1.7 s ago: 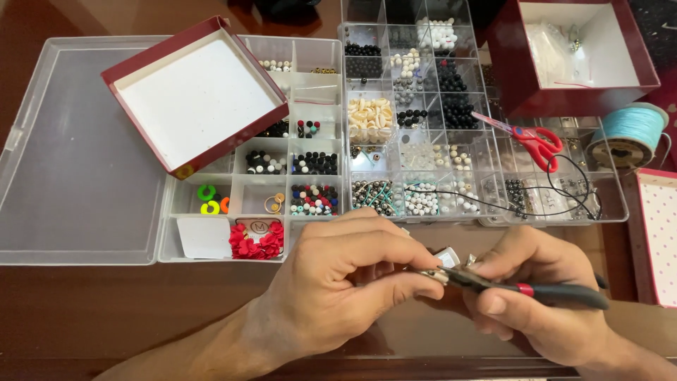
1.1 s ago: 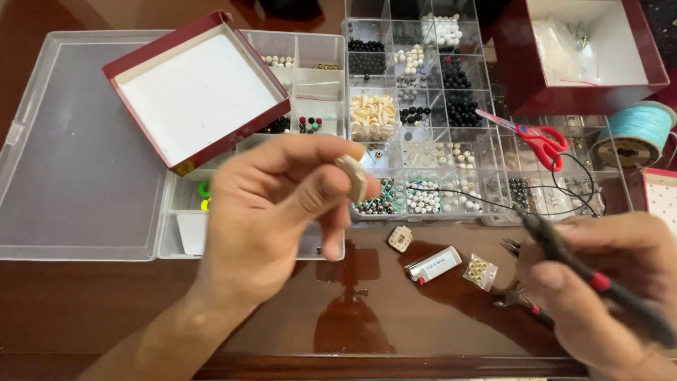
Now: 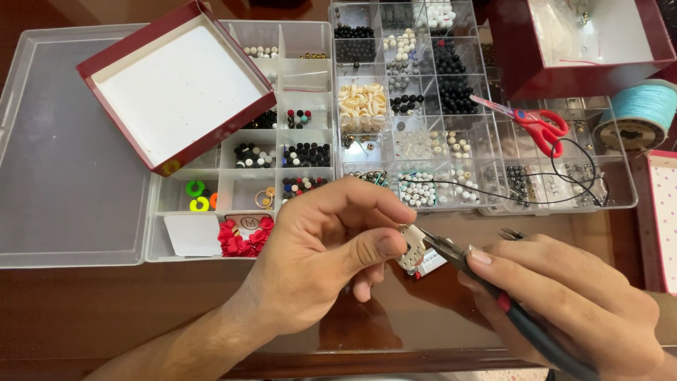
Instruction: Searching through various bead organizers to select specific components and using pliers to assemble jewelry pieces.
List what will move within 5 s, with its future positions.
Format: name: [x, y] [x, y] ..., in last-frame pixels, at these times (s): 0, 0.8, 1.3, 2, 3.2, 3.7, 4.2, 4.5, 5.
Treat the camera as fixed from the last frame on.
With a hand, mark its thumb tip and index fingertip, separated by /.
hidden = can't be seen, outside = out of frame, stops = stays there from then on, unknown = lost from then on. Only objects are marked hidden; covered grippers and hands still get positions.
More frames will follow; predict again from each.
black-handled needle-nose pliers: [504, 303] [503, 326] [512, 342] [513, 315] [497, 305] [496, 303] [495, 314] [494, 322] [499, 322]
cream square pendant: [411, 243] [432, 280] [436, 292] [392, 217] [408, 239] [419, 249] [412, 277] [413, 284] [433, 262]
left hand: [400, 239]/[407, 220] [428, 289]/[424, 278] [434, 299]/[431, 291] [378, 228]/[381, 203] [400, 242]/[409, 251] [404, 280]/[417, 269] [420, 264]/[426, 243] [424, 272]/[433, 255] [421, 276]/[430, 242]
right hand: [472, 280]/[479, 255] [464, 295]/[470, 280] [465, 304]/[469, 288] [481, 276]/[490, 265] [467, 278]/[472, 259] [470, 279]/[471, 258] [465, 280]/[466, 265] [462, 285]/[459, 269] [496, 292]/[485, 271]

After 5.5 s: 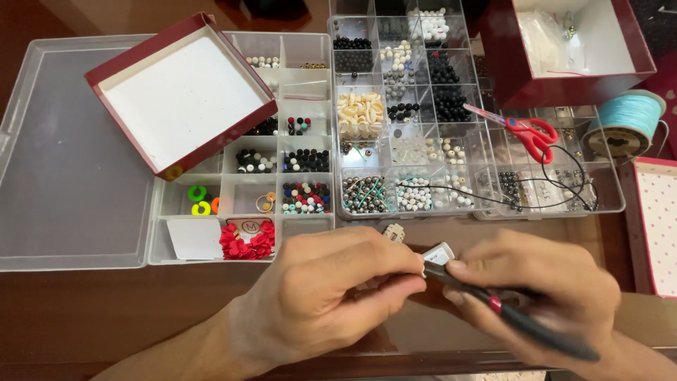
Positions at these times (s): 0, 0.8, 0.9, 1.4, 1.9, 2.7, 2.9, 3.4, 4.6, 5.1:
black-handled needle-nose pliers: [495, 304] [504, 294] [501, 279] [501, 279] [474, 289] [579, 158] [546, 152] [549, 153] hidden [515, 129]
cream square pendant: [422, 271] [415, 272] [413, 268] [416, 246] [404, 243] [383, 216] [382, 219] [387, 225] [368, 216] [360, 207]
thin black cord: [526, 206] [526, 206] [526, 206] [526, 206] [526, 206] [526, 206] [526, 206] [526, 206] [433, 207] [437, 206]
left hand: [420, 284]/[422, 268] [428, 290]/[430, 247] [428, 287]/[419, 242] [402, 272]/[418, 256] [396, 251]/[397, 236] [362, 213]/[367, 223] [369, 219]/[365, 234] [365, 217]/[370, 231] [375, 238]/[374, 209] [355, 212]/[365, 201]
right hand: [446, 293]/[451, 270] [453, 302]/[450, 271] [456, 295]/[448, 266] [452, 268]/[454, 245] [460, 269]/[455, 247] [553, 153]/[562, 118] [579, 148]/[571, 120] [571, 156]/[561, 125] [452, 210]/[445, 200] unknown

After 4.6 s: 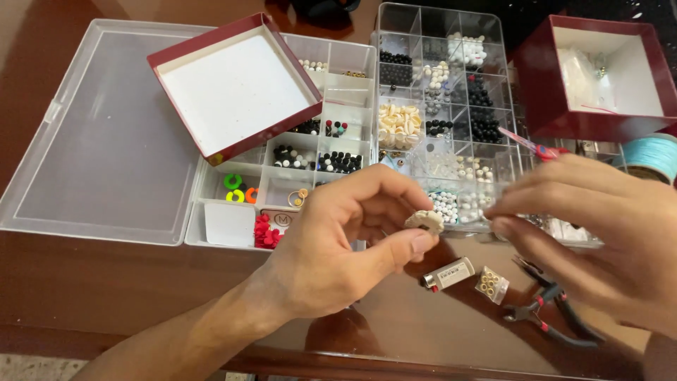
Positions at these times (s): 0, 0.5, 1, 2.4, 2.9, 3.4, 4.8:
thin black cord: [487, 220] [497, 219] [509, 218] [502, 220] [497, 220] hidden [498, 203]
left hand: [431, 243]/[431, 216] [418, 216]/[425, 207] [424, 224]/[428, 209] [425, 229]/[433, 215] [429, 233]/[435, 215] [427, 222]/[435, 204] [367, 180]/[369, 184]

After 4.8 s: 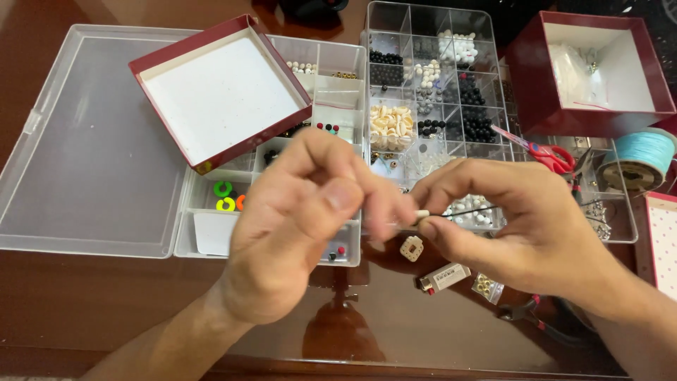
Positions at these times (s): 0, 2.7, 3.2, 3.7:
left hand: [350, 192]/[353, 195] outside [167, 25]/[160, 31] [470, 160]/[476, 178]

